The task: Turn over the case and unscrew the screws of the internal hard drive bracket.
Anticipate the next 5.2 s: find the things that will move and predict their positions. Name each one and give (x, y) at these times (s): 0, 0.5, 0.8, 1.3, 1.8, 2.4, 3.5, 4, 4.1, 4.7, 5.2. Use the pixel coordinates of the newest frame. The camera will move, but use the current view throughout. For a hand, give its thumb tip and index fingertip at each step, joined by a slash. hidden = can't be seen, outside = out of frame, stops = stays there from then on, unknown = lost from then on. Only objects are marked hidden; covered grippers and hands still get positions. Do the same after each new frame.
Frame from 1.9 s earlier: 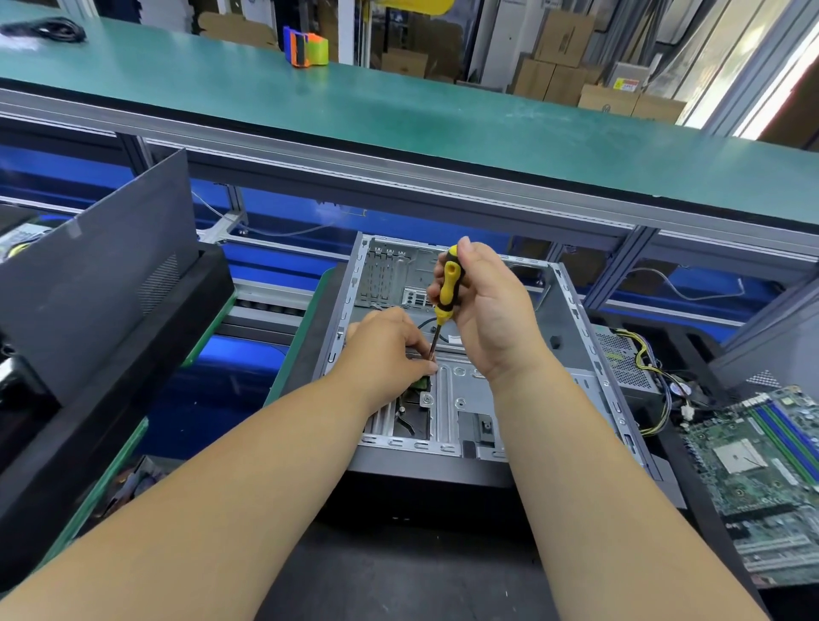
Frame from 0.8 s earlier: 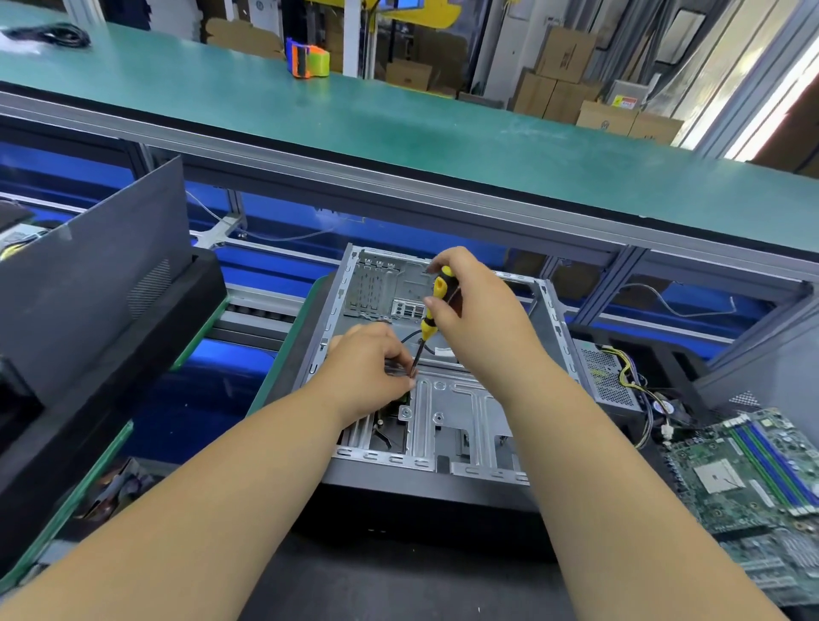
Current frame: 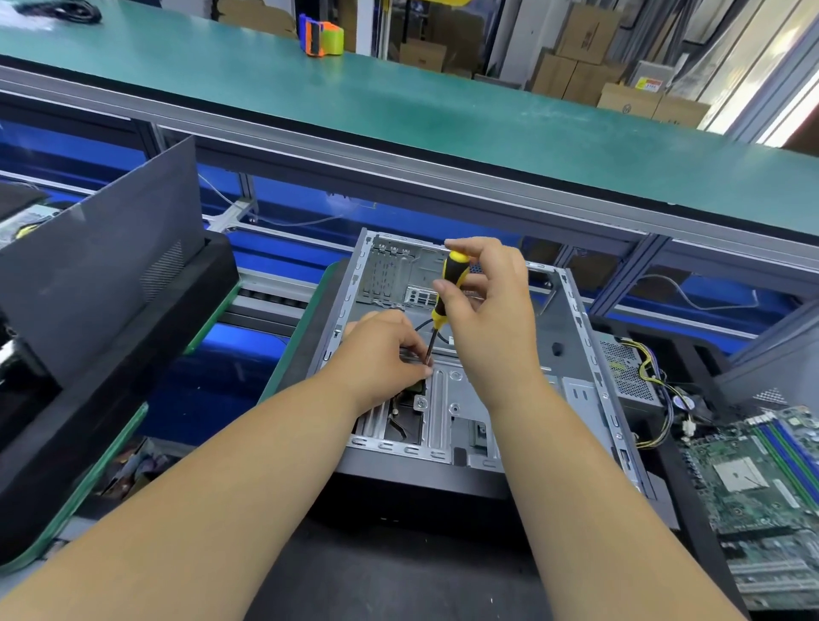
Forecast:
yellow and black screwdriver: (444, 300) (449, 295) (450, 303) (451, 307) (458, 304) (512, 300) (818, 427) (728, 461) (734, 454) (643, 380) (599, 402)
open computer case: (463, 368) (463, 368) (463, 368) (463, 368) (463, 368) (463, 368) (463, 368) (463, 368) (463, 368) (493, 381) (482, 379)
left hand: (438, 365)/(434, 361) (438, 365)/(436, 360) (440, 367)/(438, 361) (427, 367)/(435, 362) (437, 361)/(431, 360) (416, 320)/(419, 324) (767, 467)/(795, 459) (750, 459)/(760, 444) (739, 452)/(751, 435) (457, 379)/(420, 350) (407, 381)/(312, 383)
right hand: (439, 282)/(443, 248) (423, 290)/(451, 255) (447, 288)/(456, 255) (435, 295)/(453, 267) (453, 288)/(468, 258) (542, 285)/(541, 300) (784, 453)/(788, 461) (716, 482)/(713, 481) (720, 474)/(718, 473) (641, 403)/(637, 409) (608, 421)/(593, 417)

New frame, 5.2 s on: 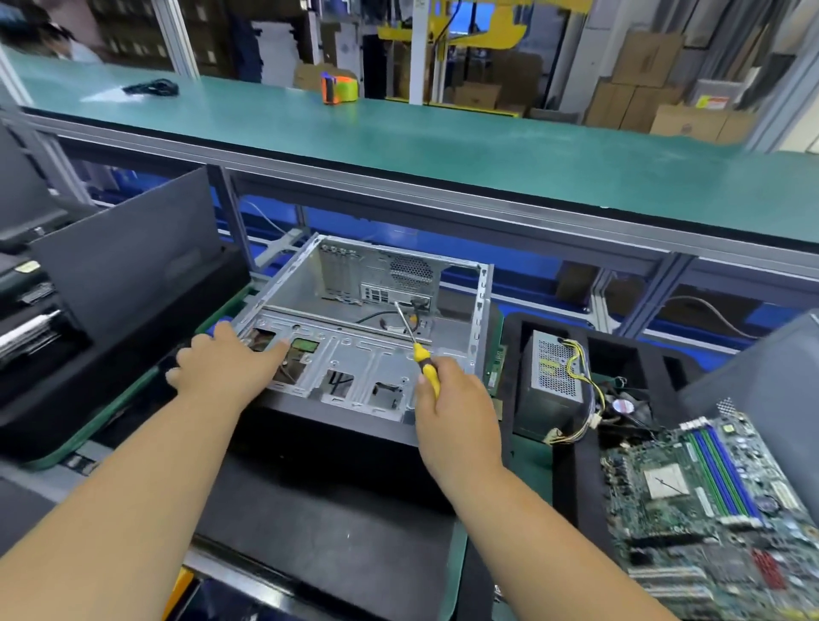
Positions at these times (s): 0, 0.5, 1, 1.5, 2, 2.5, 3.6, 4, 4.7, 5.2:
yellow and black screwdriver: (422, 356) (433, 340) (346, 317) (335, 313) (331, 310) (322, 297) (314, 301) (302, 300) (308, 296) (317, 298)
left hand: (288, 336)/(224, 334) (300, 350)/(264, 317) (326, 370)/(331, 349) (320, 364)/(326, 351) (315, 360)/(323, 352) (324, 354)/(332, 338) (335, 361)/(319, 358) (332, 361)/(317, 359) (331, 356)/(324, 355) (330, 357)/(326, 355)
right hand: (422, 370)/(423, 371) (434, 351)/(449, 343) (343, 304)/(360, 316) (331, 303)/(348, 311) (326, 298)/(342, 305) (312, 295)/(330, 287) (322, 254)/(319, 265) (301, 264)/(301, 271) (311, 252)/(301, 261) (330, 246)/(309, 261)

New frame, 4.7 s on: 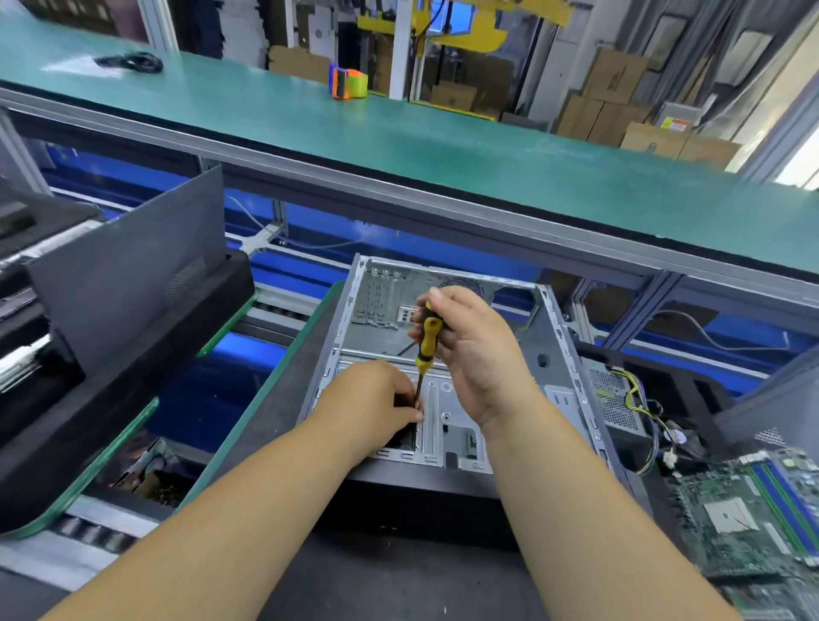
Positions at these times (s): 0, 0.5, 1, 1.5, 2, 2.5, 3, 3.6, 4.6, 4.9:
right hand: (428, 296)/(419, 307) (449, 289)/(429, 307) (443, 292)/(422, 311) (441, 296)/(438, 314) (441, 293)/(416, 313) (435, 296)/(423, 315) (449, 296)/(423, 317) (438, 292)/(435, 315) (442, 298)/(430, 317) (452, 294)/(411, 316)

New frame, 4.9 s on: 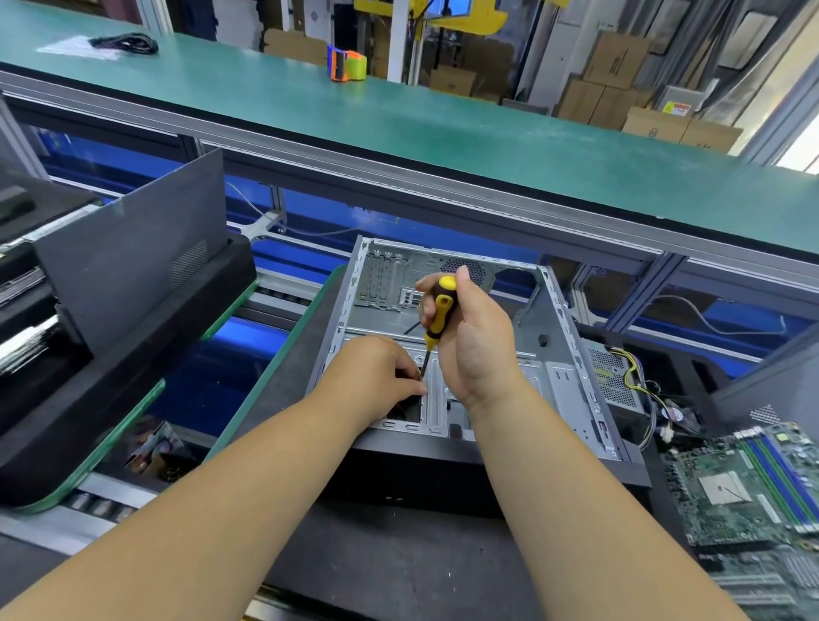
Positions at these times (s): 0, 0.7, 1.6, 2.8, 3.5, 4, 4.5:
right hand: (456, 268)/(416, 289) (448, 269)/(419, 290) (466, 250)/(424, 289) (450, 270)/(426, 283) (454, 268)/(431, 283) (448, 271)/(438, 287) (461, 262)/(434, 283)

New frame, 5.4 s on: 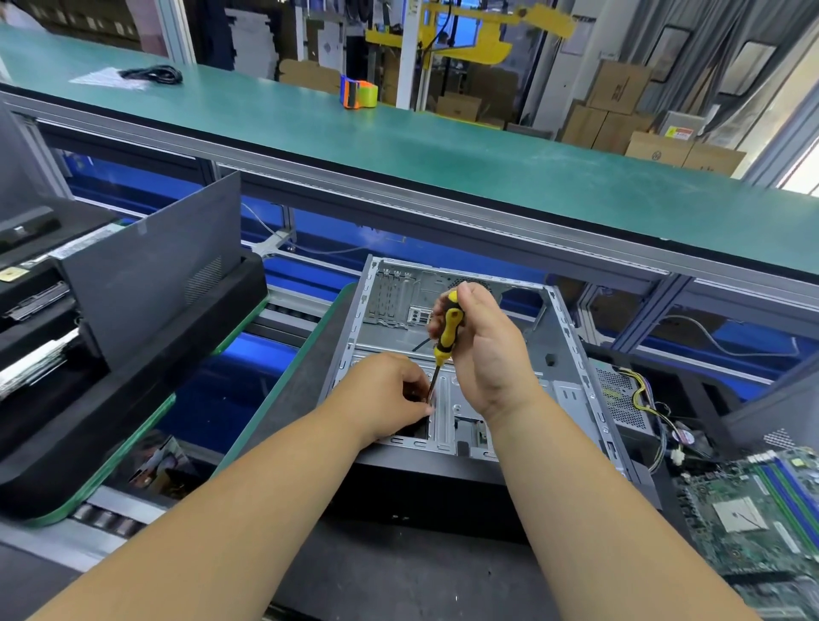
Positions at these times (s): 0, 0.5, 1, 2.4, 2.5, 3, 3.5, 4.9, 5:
right hand: (456, 289)/(445, 304) (474, 280)/(441, 302) (485, 288)/(444, 300) (481, 283)/(440, 306) (466, 292)/(450, 307) (466, 292)/(459, 292) (436, 305)/(445, 299) (444, 335)/(441, 287) (445, 333)/(443, 290)

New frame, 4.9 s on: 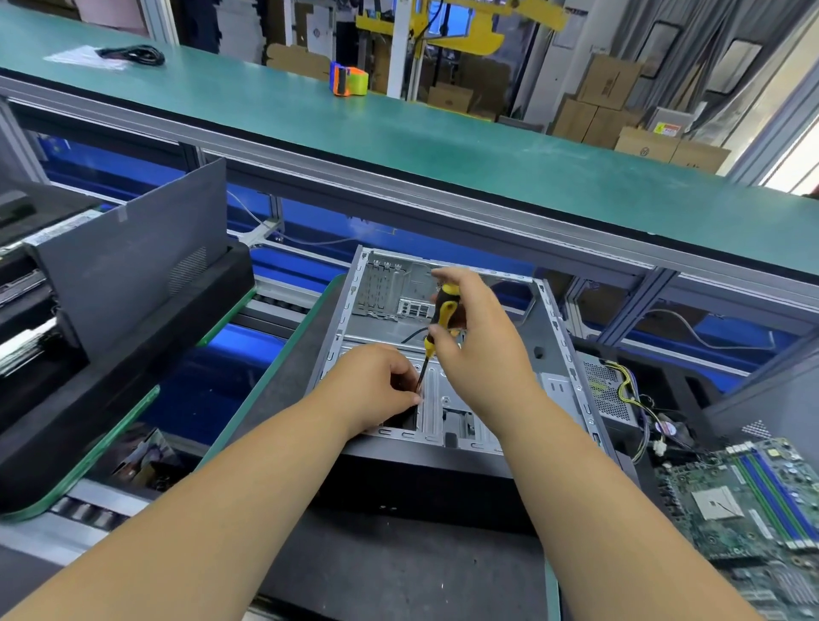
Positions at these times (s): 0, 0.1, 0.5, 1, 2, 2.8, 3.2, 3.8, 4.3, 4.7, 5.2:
yellow and black screwdriver: (435, 330) (436, 333) (438, 332) (439, 332) (462, 323) (687, 419) (715, 478) (617, 391) (469, 352) (400, 331) (380, 324)
open computer case: (453, 371) (453, 371) (453, 371) (453, 371) (453, 371) (453, 371) (453, 371) (466, 388) (456, 379) (441, 373) (435, 368)
left hand: (422, 397)/(417, 390) (421, 397)/(418, 391) (414, 397)/(417, 390) (422, 392)/(418, 392) (412, 342)/(410, 335) (612, 448)/(614, 402) (648, 468)/(657, 441) (529, 424)/(536, 397) (356, 362)/(355, 333) (344, 370)/(346, 335) (343, 368)/(347, 337)
right hand: (433, 327)/(431, 278) (434, 325)/(433, 282) (435, 329)/(439, 279) (431, 328)/(445, 277) (438, 350)/(439, 326) (637, 440)/(652, 445) (686, 506)/(692, 500) (615, 410)/(627, 403) (461, 356)/(474, 351) (398, 320)/(410, 330) (380, 315)/(393, 321)

